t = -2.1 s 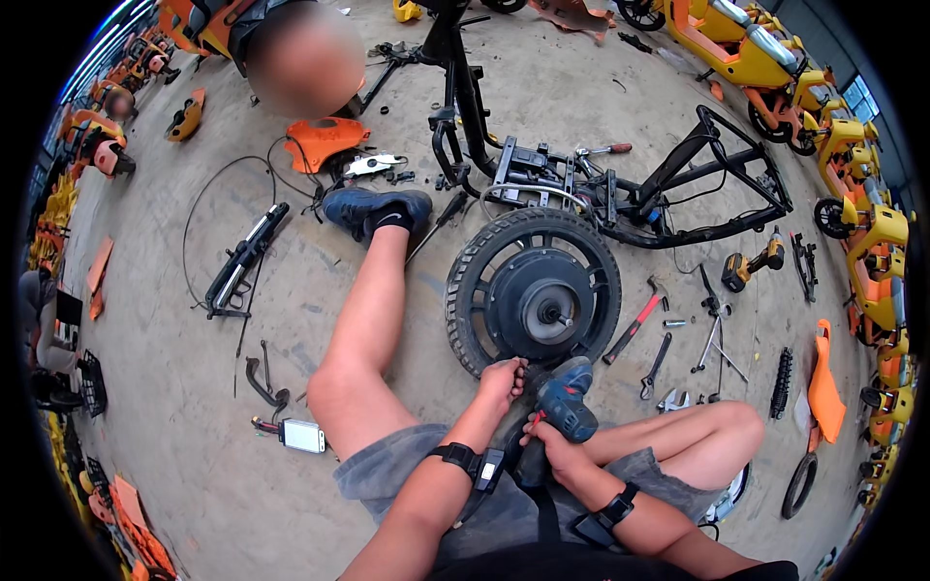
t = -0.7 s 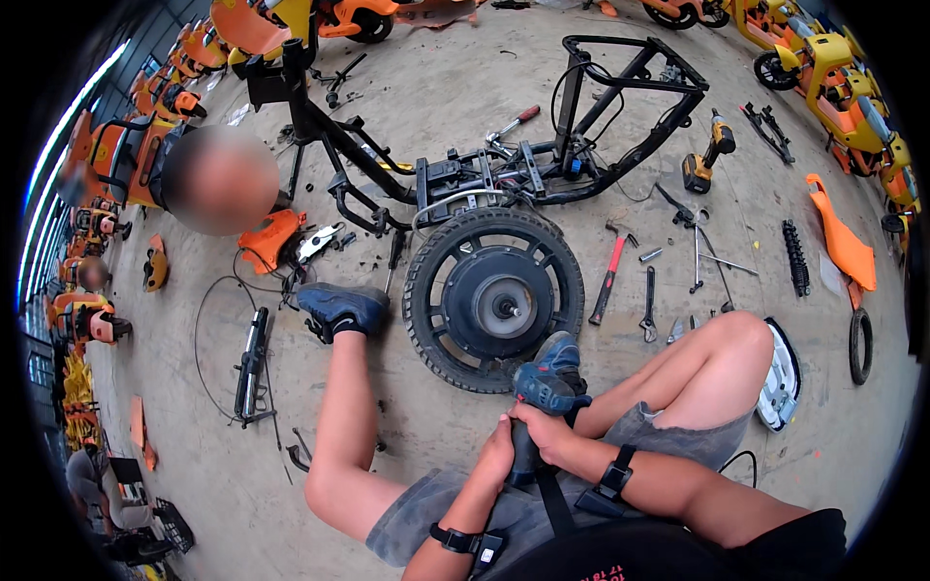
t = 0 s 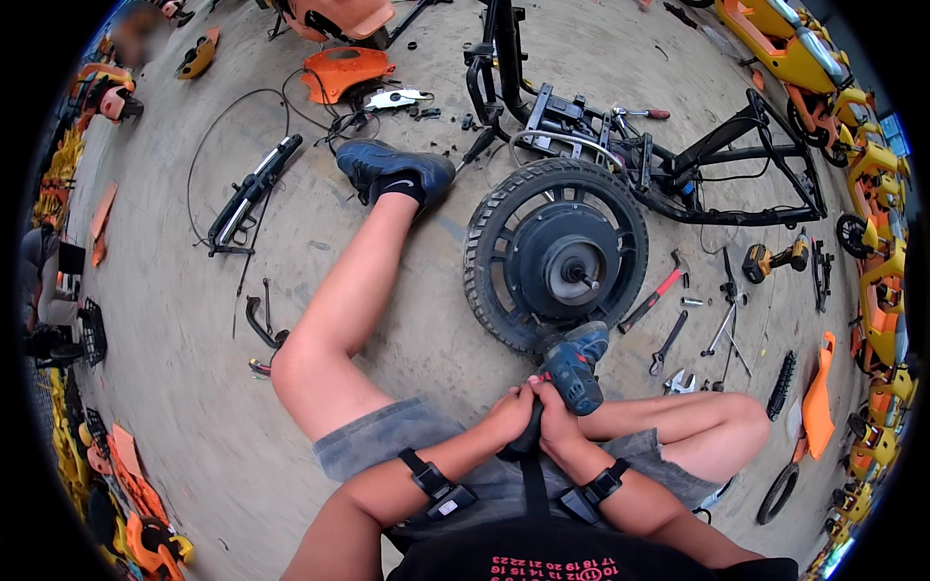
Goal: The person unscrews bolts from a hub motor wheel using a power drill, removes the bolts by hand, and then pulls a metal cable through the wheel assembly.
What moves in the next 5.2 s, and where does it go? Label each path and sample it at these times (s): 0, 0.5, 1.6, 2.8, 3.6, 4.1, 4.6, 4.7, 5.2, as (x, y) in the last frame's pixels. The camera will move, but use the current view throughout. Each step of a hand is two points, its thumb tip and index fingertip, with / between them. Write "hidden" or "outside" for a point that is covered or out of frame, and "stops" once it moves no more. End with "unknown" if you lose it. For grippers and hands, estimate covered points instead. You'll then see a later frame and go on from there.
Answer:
blue cordless power drill: (570, 381) (574, 376) (574, 372) (549, 371) (562, 368) (559, 374) (559, 374) (556, 388) (595, 372)
small metal bolt: hidden hidden hidden hidden hidden (493, 345) (489, 338) (492, 338) (488, 324)
left hand: (526, 377)/(536, 396) (532, 380)/(536, 396) (534, 375)/(533, 393) (517, 369)/(534, 380) (484, 323)/(486, 343) (488, 318)/(495, 309) (487, 334)/(488, 309) (489, 328)/(489, 306) (477, 305)/(491, 301)
right hand: (535, 381)/(532, 384) (539, 379)/(539, 380) (540, 375)/(539, 378) (526, 376)/(525, 373) (530, 373)/(531, 374) (528, 380)/(527, 382) (529, 381)/(524, 384) (525, 393)/(518, 398) (562, 384)/(557, 380)

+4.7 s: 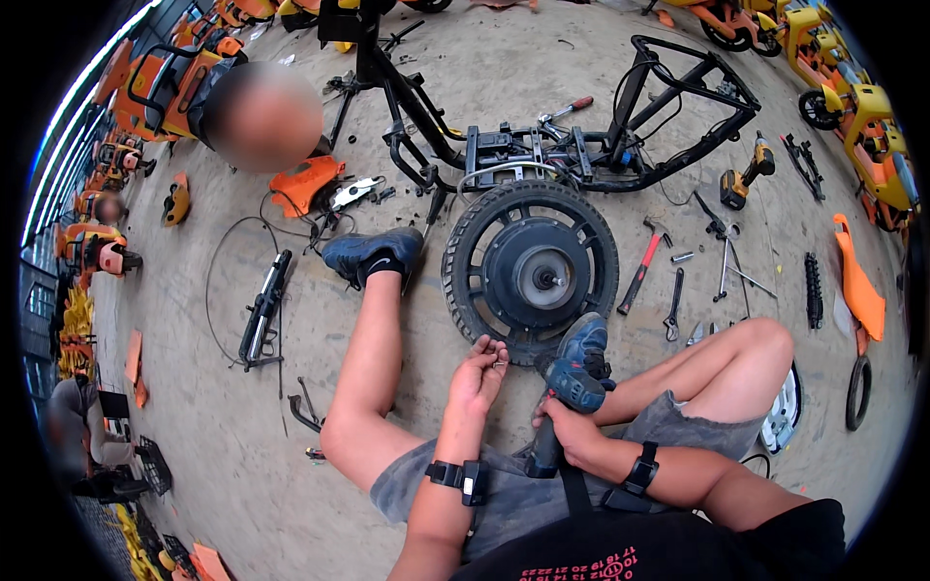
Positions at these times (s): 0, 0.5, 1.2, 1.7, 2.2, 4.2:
blue cordless power drill: (570, 386) (587, 357) (567, 379) (565, 384) (579, 373) (618, 337)
small metal bolt: (498, 363) (488, 351) (478, 332) (476, 341) (478, 343) hidden
left hand: (493, 355)/(486, 337) (472, 339)/(483, 331) (465, 333)/(475, 328) (460, 332)/(476, 332) (467, 334)/(477, 337) (459, 307)/(448, 304)
right hand: (542, 400)/(538, 407) (560, 379)/(556, 377) (549, 408)/(543, 399) (548, 414)/(540, 405) (561, 405)/(547, 396) (598, 371)/(578, 356)

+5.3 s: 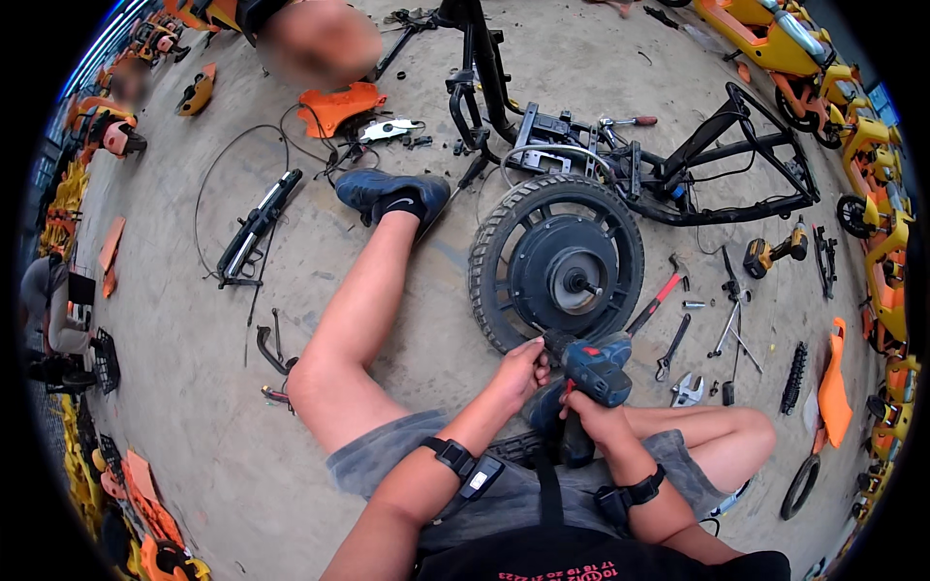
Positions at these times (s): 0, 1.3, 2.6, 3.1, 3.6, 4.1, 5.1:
blue cordless power drill: (591, 376) (587, 377) (577, 369) (587, 376) (653, 377) (675, 391) (605, 402)
left hand: (540, 339)/(545, 349) (546, 338)/(552, 350) (534, 343)/(552, 359) (520, 338)/(504, 351) (490, 317)/(478, 326) (462, 266)/(454, 274) (492, 331)/(487, 306)
right hand: (566, 397)/(566, 392) (557, 392)/(553, 389) (569, 394)/(574, 375) (584, 397)/(587, 380) (613, 395)/(608, 382) (642, 407)/(639, 393) (576, 428)/(568, 409)

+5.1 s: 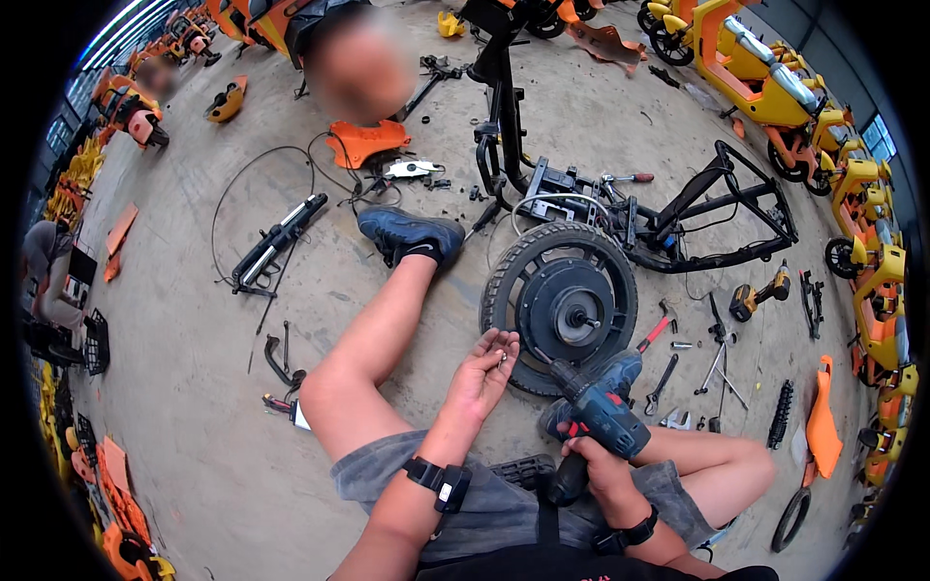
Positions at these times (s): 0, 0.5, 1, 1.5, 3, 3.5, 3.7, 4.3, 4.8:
blue cordless power drill: (602, 418) (604, 412) (596, 420) (596, 419) (574, 404) (561, 398) (561, 390) (570, 390) (571, 385)
left hand: (500, 355)/(497, 333) (499, 342)/(510, 335) (503, 344)/(514, 344) (507, 346)/(517, 344) (528, 348)/(538, 348) (528, 354)/(540, 363) (523, 356)/(548, 365) (530, 358)/(560, 363) (531, 355)/(560, 359)
right hand: (575, 442)/(568, 425) (577, 435)/(569, 418) (568, 445)/(563, 421) (567, 446)/(565, 421) (553, 422)/(552, 412) (543, 418)/(549, 411) (541, 410)/(541, 403) (549, 408)/(549, 391) (550, 406)/(551, 388)

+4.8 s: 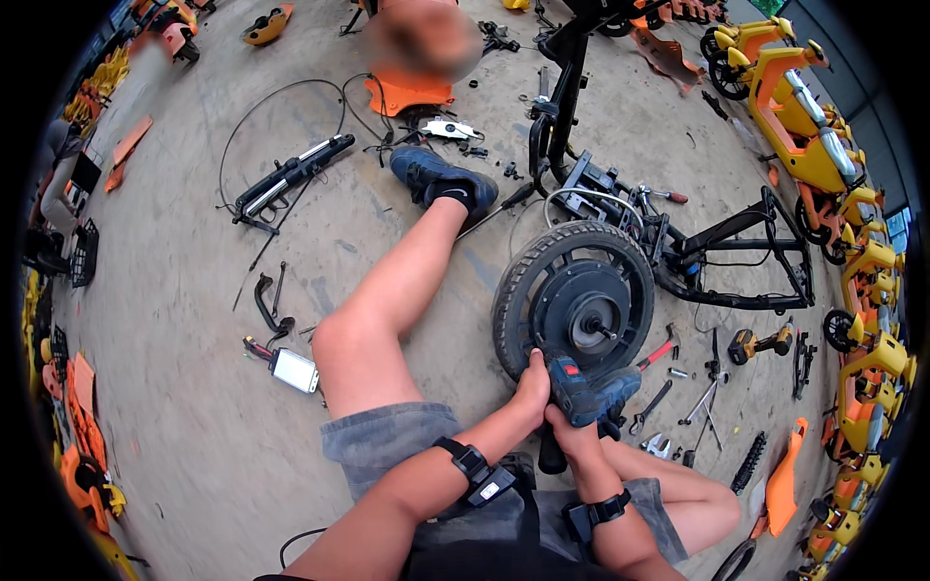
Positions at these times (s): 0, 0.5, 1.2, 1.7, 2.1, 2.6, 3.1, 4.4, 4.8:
left hand: (536, 350)/(563, 361) (534, 350)/(563, 362) (535, 351)/(563, 361) (537, 351)/(564, 365) (537, 351)/(562, 367) (538, 351)/(563, 364) (535, 353)/(564, 362) (518, 351)/(526, 355) (526, 369)/(532, 347)

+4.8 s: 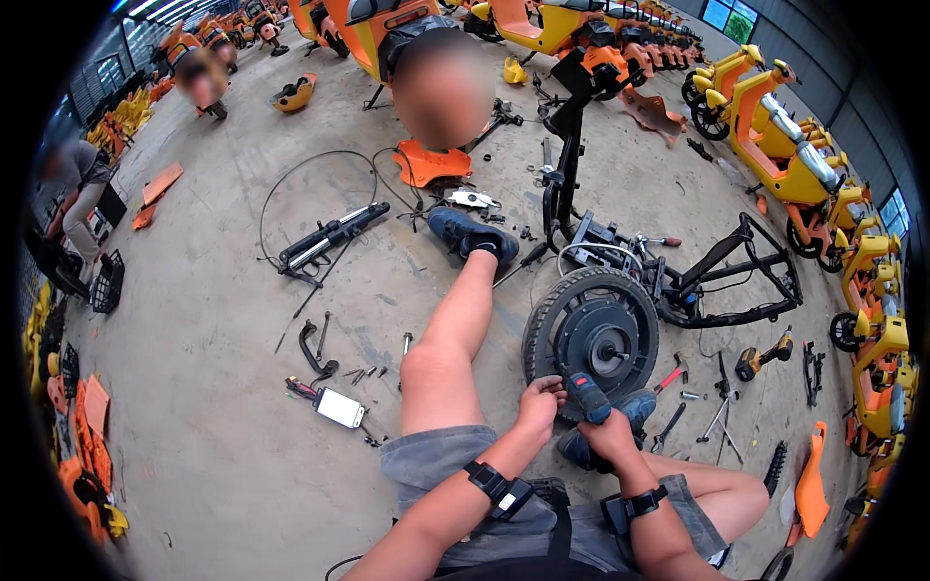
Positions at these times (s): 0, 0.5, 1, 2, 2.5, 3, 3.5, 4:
blue cordless power drill: (587, 398) (587, 414) (583, 422) (634, 419) (628, 425) (606, 439) stops
left hand: (554, 396)/(558, 377) (546, 380)/(549, 372) (543, 378)/(546, 369) (557, 357)/(565, 368) (560, 360)/(565, 373) (556, 379)/(565, 389) (564, 394)/(575, 398) (566, 393)/(576, 398)
right hand: (581, 425)/(590, 413) (579, 437)/(587, 414) (581, 439)/(586, 422) (614, 444)/(610, 434) (609, 447)/(607, 431) (583, 459)/(583, 444) (577, 457)/(575, 448) (578, 455)/(575, 449)

